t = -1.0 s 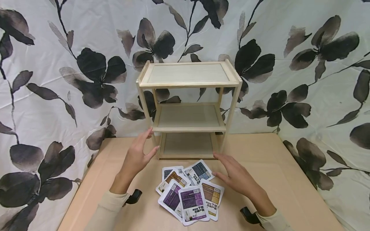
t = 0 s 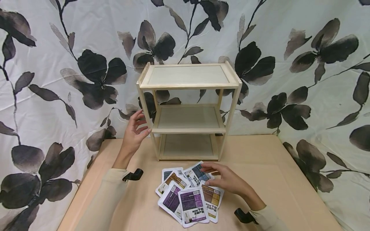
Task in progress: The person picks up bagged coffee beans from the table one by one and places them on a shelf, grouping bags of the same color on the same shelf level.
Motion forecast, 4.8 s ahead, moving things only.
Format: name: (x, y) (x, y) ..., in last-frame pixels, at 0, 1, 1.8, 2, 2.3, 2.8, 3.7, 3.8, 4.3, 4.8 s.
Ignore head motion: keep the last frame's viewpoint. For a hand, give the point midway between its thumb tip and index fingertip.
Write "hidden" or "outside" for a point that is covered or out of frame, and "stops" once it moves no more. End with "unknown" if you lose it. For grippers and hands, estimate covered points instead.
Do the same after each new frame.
purple and white coffee bag: (193, 206) (193, 206) (193, 206) (193, 205) (192, 200) (191, 198) (192, 198) (192, 197) (192, 194) (193, 189)
right hand: (207, 174) (202, 181) (196, 194) (195, 196) (197, 196) (197, 190) (197, 190) (197, 189) (199, 187) (199, 182)

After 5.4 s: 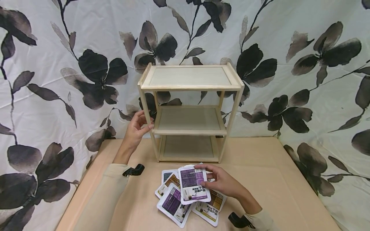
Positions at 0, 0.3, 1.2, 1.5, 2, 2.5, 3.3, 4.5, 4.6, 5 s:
purple and white coffee bag: (194, 184) (196, 181) (202, 160) (204, 153) (206, 145) (209, 134) (213, 109) (218, 70) stops
right hand: (202, 177) (204, 173) (214, 152) (217, 146) (219, 138) (222, 127) (230, 103) (234, 64) (234, 63) (232, 61)

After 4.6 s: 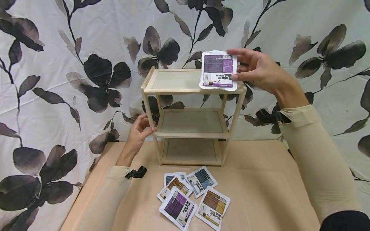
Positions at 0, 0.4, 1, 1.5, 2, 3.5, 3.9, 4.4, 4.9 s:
purple and white coffee bag: (219, 71) (219, 70) (213, 74) (211, 78) stops
right hand: (235, 66) (234, 64) (230, 66) (234, 67) (234, 74) (207, 136) (202, 145) (196, 157) (193, 166)

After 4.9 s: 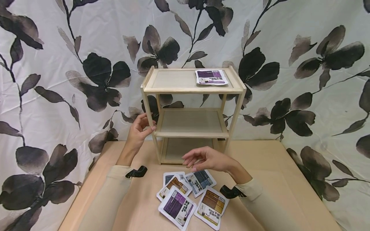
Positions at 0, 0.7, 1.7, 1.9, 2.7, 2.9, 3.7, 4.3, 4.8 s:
purple and white coffee bag: (177, 208) (177, 208) (177, 208) (177, 208) (178, 210) (176, 213) (174, 215) (179, 207) (185, 192)
right hand: (192, 165) (188, 175) (182, 190) (182, 191) (181, 194) (179, 195) (175, 206) (181, 204) (188, 187)

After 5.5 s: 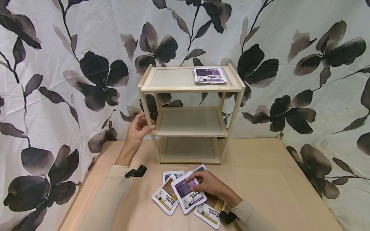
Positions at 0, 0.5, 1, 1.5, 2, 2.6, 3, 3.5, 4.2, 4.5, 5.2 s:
purple and white coffee bag: (189, 192) (190, 192) (189, 190) (190, 186) (191, 181) (191, 173) (194, 163) (194, 150) (195, 132) (195, 126) (195, 111)
right hand: (192, 187) (194, 184) (196, 183) (197, 179) (199, 174) (199, 166) (203, 156) (204, 143) (207, 125) (208, 118) (208, 103)

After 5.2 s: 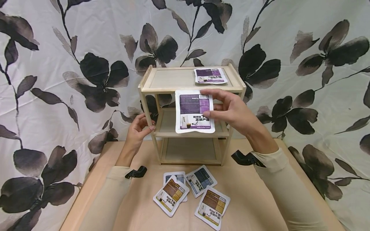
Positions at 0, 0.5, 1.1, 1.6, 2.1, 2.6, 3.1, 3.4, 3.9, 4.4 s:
purple and white coffee bag: (195, 112) (190, 99) (189, 86) (185, 77) (181, 72) (178, 73) (177, 76) stops
right hand: (208, 104) (204, 91) (202, 78) (197, 70) (192, 64) (189, 65) (194, 64) (199, 61) (202, 75) (199, 99)

